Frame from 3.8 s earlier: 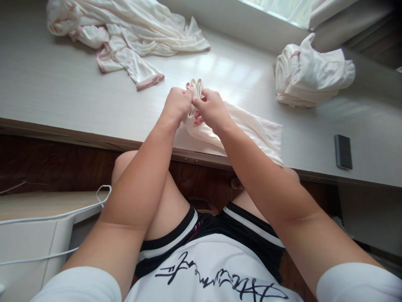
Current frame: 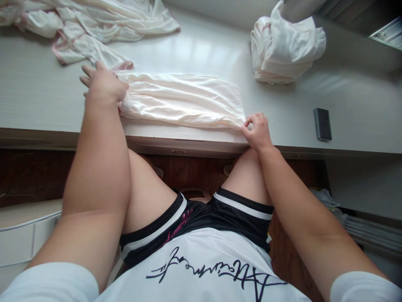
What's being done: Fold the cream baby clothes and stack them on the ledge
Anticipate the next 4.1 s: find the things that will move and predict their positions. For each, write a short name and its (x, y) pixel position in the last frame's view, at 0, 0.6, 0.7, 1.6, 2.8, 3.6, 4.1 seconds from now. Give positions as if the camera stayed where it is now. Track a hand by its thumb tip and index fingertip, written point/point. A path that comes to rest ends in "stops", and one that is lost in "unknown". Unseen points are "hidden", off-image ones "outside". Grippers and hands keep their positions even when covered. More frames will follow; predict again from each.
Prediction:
cream baby pants with pink cuffs: (182, 101) (185, 99) (188, 100) (204, 98) (208, 112) (203, 128) (202, 108)
left hand: (134, 84)/(108, 66) (195, 96)/(182, 94) (197, 97)/(183, 89) (203, 120)/(203, 94) (207, 120)/(191, 96) (195, 121)/(183, 103) (195, 97)/(182, 83)
right hand: (241, 125)/(246, 125) (216, 112)/(223, 95) (220, 112)/(227, 95) (231, 89)/(240, 78) (229, 116)/(237, 100) (226, 122)/(234, 107) (228, 102)/(235, 89)

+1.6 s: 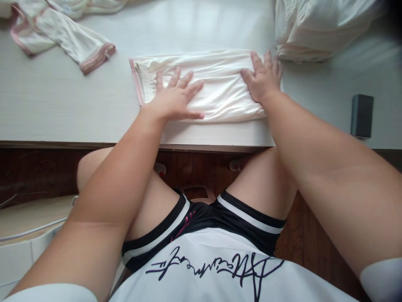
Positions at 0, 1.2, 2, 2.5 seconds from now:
cream baby pants with pink cuffs: (207, 86) (211, 106) (206, 126) (205, 100)
left hand: (205, 117)/(205, 83) (210, 119)/(190, 86) (195, 120)/(181, 96) (195, 88)/(179, 68)
right hand: (242, 72)/(255, 56) (237, 110)/(249, 87) (233, 118)/(244, 98) (237, 91)/(247, 72)

